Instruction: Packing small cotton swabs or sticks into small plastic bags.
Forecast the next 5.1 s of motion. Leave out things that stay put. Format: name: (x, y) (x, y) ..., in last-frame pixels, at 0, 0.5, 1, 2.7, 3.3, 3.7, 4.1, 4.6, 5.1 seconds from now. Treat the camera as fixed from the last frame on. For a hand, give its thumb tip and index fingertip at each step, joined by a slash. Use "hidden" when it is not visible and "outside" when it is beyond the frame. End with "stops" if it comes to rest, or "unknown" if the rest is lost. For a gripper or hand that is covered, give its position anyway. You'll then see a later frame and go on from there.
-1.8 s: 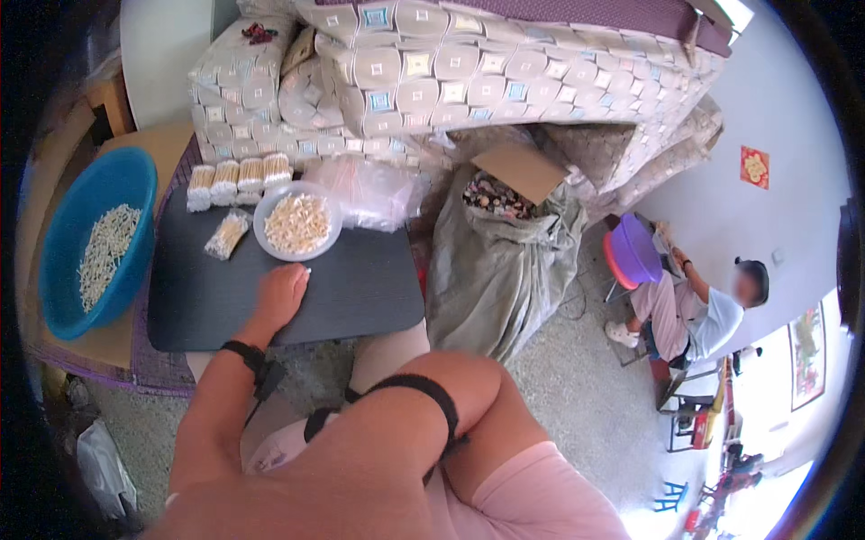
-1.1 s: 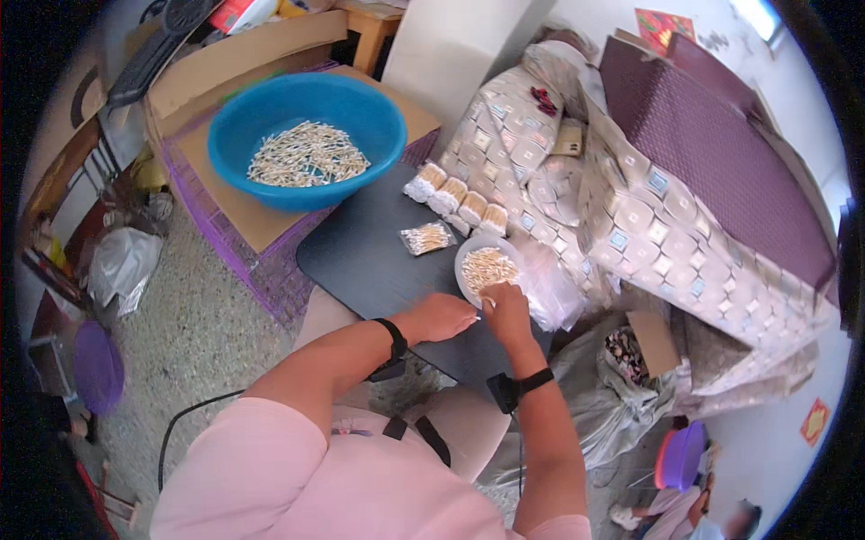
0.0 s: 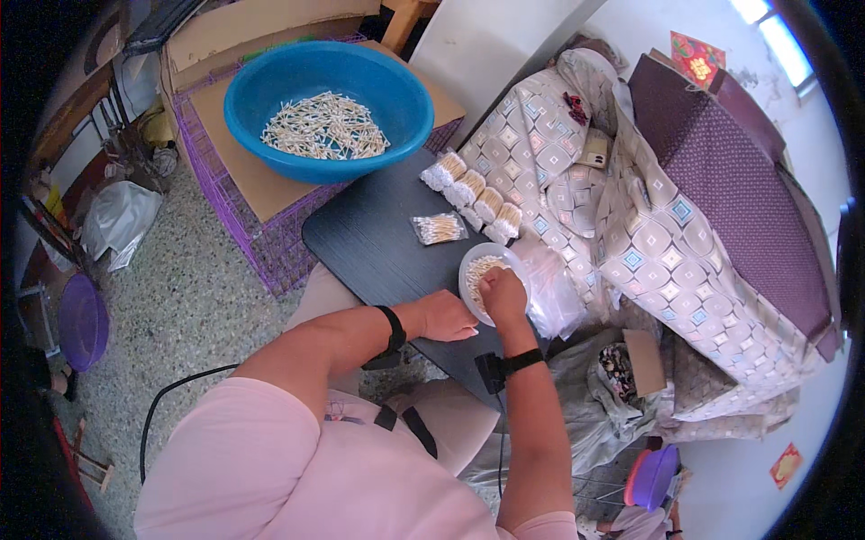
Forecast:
small bunch of cotton swabs: (473, 331) (465, 319) (445, 297) (438, 314) (442, 310) (444, 299) (443, 303) (443, 294) (443, 305)
wooden cotton swab: hidden (495, 303) (461, 312) (454, 321) (453, 313) hidden hidden hidden hidden
wooden cotton swab: hidden hidden hidden hidden hidden hidden hidden (491, 301) (462, 318)
left hand: (471, 333)/(462, 324) (463, 327)/(460, 323) (455, 305)/(459, 307) (448, 323)/(440, 320) (450, 318)/(444, 318) (442, 301)/(444, 300) (444, 305)/(446, 303) (447, 300)/(447, 299) (453, 313)/(452, 313)
right hand: (482, 282)/(488, 281) (500, 306)/(504, 306) (458, 324)/(460, 325) (465, 325)/(466, 318) (458, 325)/(458, 318) (483, 306)/(485, 299) (480, 274)/(489, 264) (491, 308)/(493, 302) (461, 334)/(463, 330)

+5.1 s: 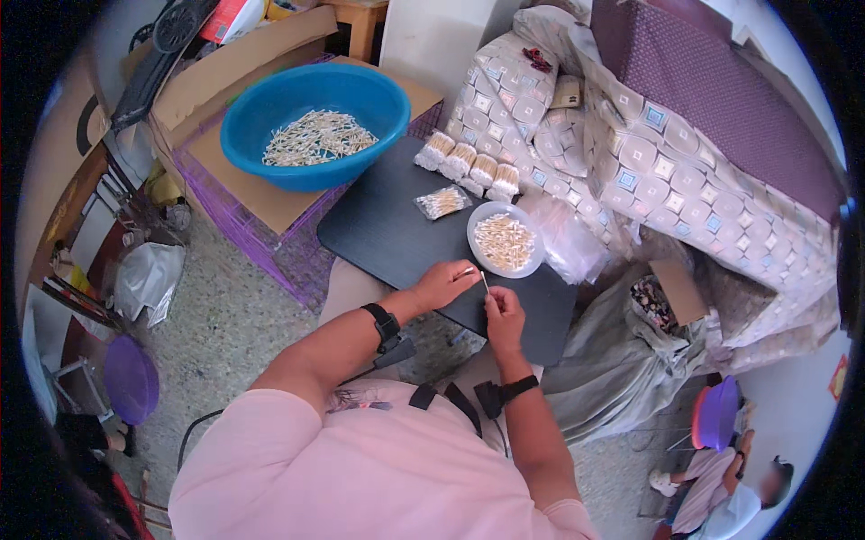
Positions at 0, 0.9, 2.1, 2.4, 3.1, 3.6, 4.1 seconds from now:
small bunch of cotton swabs: (464, 273) (467, 289) (458, 272) (450, 259) (461, 269) stops
wooden cotton swab: (485, 282) (486, 290) (463, 289) (456, 281) hidden hidden hidden
left hand: (474, 277)/(474, 279) (473, 301)/(467, 293) (468, 275)/(466, 280) (460, 260)/(463, 274) (469, 272)/(472, 277) stops
right hand: (488, 297)/(490, 293) (483, 295)/(483, 292) (462, 296)/(467, 293) (470, 297)/(474, 291) (511, 231)/(508, 223) (530, 231)/(533, 231) (496, 290)/(496, 289)

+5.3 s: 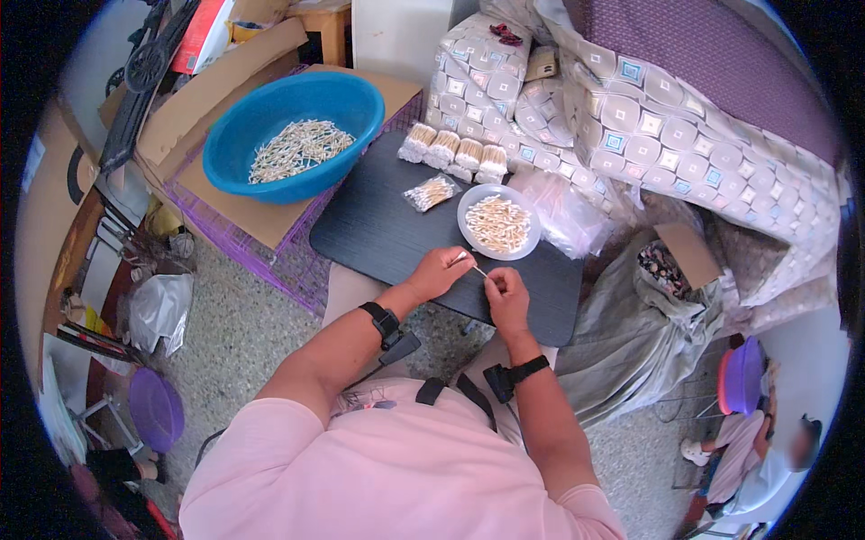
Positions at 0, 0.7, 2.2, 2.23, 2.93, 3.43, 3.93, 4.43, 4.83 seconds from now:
small bunch of cotton swabs: (457, 258) (464, 268) (450, 245) (452, 244) (463, 254) (466, 256) (468, 257) (478, 273) (469, 263)
wooden cotton swab: (480, 271) (481, 269) (480, 260) (481, 260) (486, 263) (486, 269) (491, 267) (503, 269) (488, 265)
left hand: (471, 264)/(470, 264) (475, 277)/(469, 274) (460, 245)/(466, 255) (462, 246)/(466, 254) (479, 258)/(474, 258) (481, 260)/(471, 263) (479, 262)/(476, 262) (486, 281)/(479, 274) (482, 269)/(482, 263)

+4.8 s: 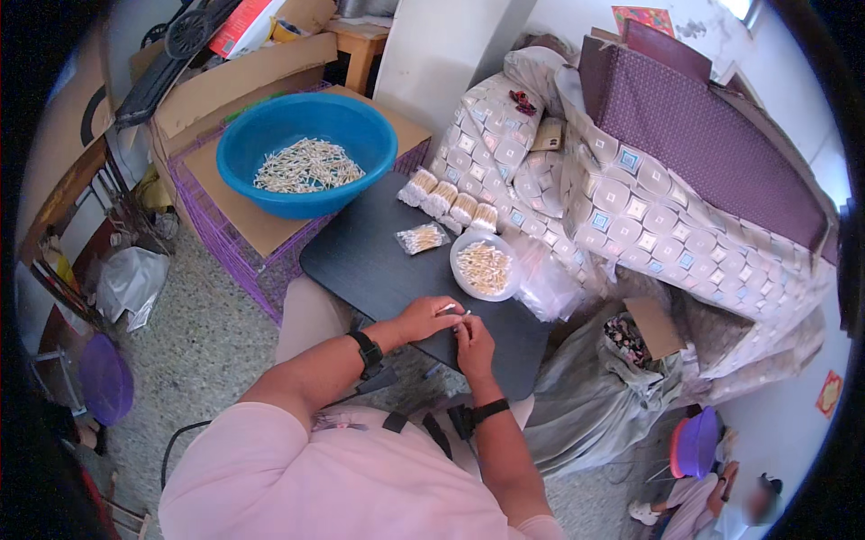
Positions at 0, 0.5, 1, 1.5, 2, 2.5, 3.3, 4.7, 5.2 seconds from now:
small bunch of cotton swabs: (446, 309) (447, 312) (436, 294) (436, 294) (436, 297) (440, 302) (438, 301) (442, 307) (447, 314)
wooden cotton swab: (464, 315) (462, 328) (436, 315) hidden hidden hidden hidden hidden hidden
wooden cotton swab: hidden hidden hidden hidden hidden hidden (501, 271) (462, 320) (465, 316)
left hand: (457, 317)/(458, 312) (457, 320)/(458, 317) (443, 296)/(444, 308) (445, 298)/(449, 302) (445, 300)/(449, 305) (447, 306)/(451, 310) (447, 307)/(450, 311) (453, 315)/(448, 313) (456, 323)/(449, 319)
right hand: (461, 325)/(463, 323) (452, 328)/(458, 326) (454, 326)/(458, 323) (455, 325)/(457, 323) (468, 322)/(468, 318) (503, 282)/(505, 274) (503, 278)/(507, 280) (465, 322)/(466, 322) (477, 316)/(478, 312)

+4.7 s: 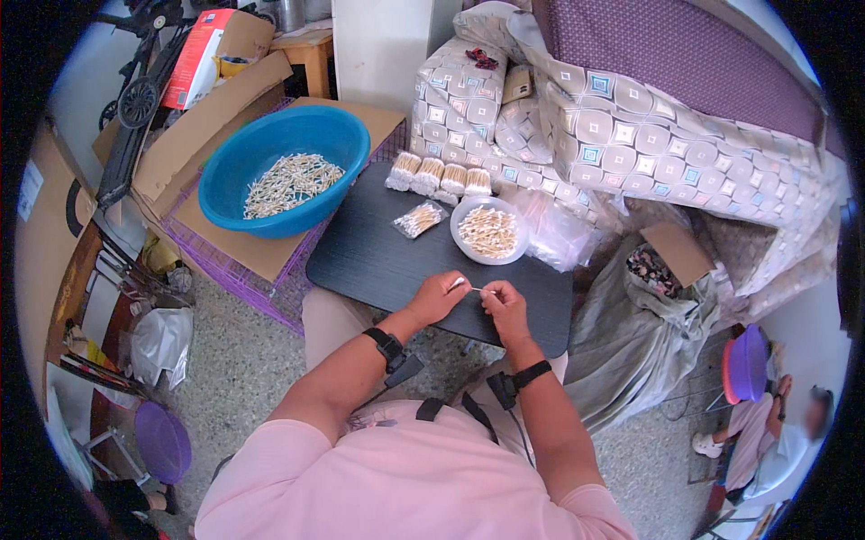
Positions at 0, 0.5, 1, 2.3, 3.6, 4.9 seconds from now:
right hand: (483, 292)/(484, 292) (493, 283)/(494, 279) (481, 288)/(480, 283) (477, 309)/(476, 302) (546, 374)/(545, 372) (547, 340)/(548, 336)

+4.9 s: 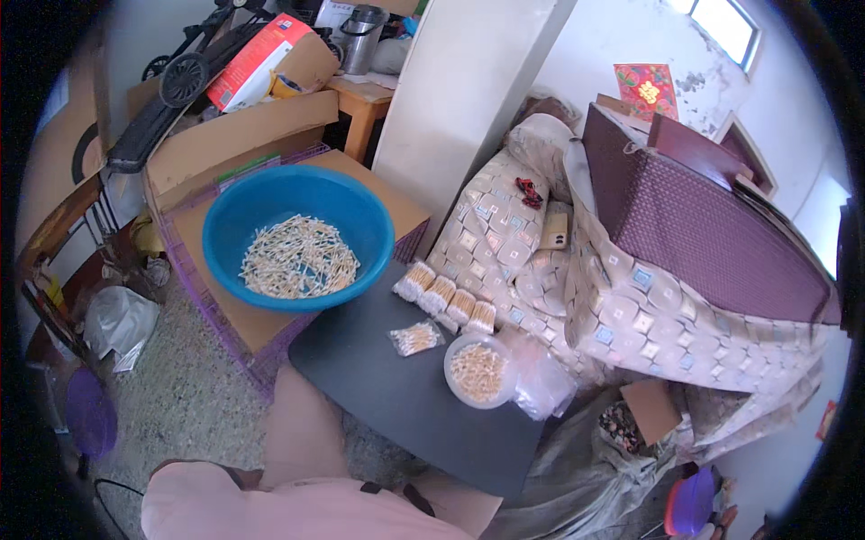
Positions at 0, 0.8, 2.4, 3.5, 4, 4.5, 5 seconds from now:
small bunch of cotton swabs: hidden (245, 375) hidden hidden hidden hidden (684, 532)
right hand: (502, 467)/(504, 463) (516, 496)/(511, 493) (774, 462)/(775, 425) (480, 356)/(476, 351) (483, 361)/(482, 359) (499, 367)/(493, 366) (512, 391)/(510, 388)

